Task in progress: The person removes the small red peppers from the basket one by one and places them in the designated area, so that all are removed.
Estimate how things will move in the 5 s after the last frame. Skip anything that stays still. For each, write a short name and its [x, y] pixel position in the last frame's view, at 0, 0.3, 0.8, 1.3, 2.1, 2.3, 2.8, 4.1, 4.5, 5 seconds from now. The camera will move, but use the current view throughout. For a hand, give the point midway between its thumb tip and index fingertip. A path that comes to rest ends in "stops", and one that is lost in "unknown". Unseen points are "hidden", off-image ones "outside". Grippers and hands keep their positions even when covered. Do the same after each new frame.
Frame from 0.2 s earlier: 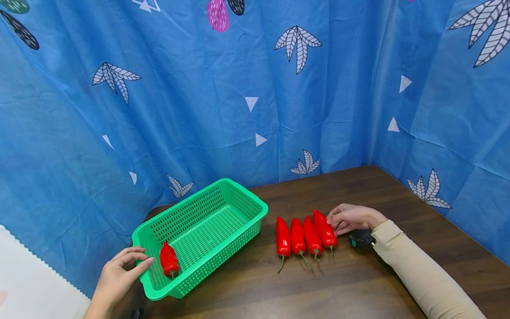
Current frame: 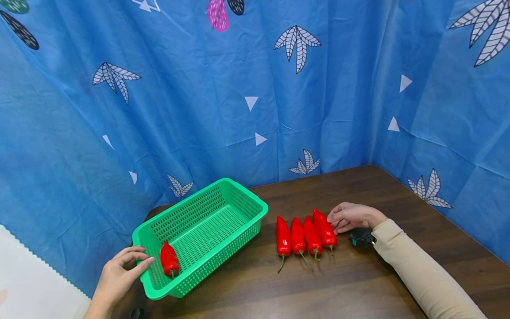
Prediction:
right hand: [328, 224] [328, 221] [315, 208] [293, 203] [250, 206] [239, 207] [215, 213] [182, 238] [173, 245] [170, 251]

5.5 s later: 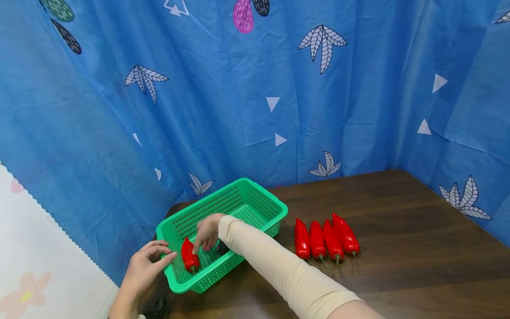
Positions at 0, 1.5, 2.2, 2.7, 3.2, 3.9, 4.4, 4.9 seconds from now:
small red pepper: [190, 254] [190, 254] [186, 253] [185, 253] [184, 251] [182, 246] [181, 243] [183, 236]
right hand: [193, 255] [190, 264] [184, 259] [184, 262] [182, 259] [179, 260] [181, 255] [182, 245]

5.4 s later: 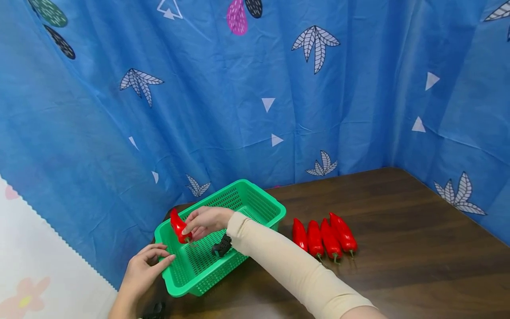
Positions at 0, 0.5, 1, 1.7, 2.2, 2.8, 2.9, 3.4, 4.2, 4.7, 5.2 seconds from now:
small red pepper: [179, 227] [177, 219] [185, 206] [227, 189] [259, 190] [289, 191] [294, 192] [327, 201] [356, 211] [360, 222] [359, 228]
right hand: [179, 233] [180, 224] [189, 211] [234, 196] [267, 197] [297, 199] [302, 200] [335, 208] [366, 219] [370, 230] [366, 234]

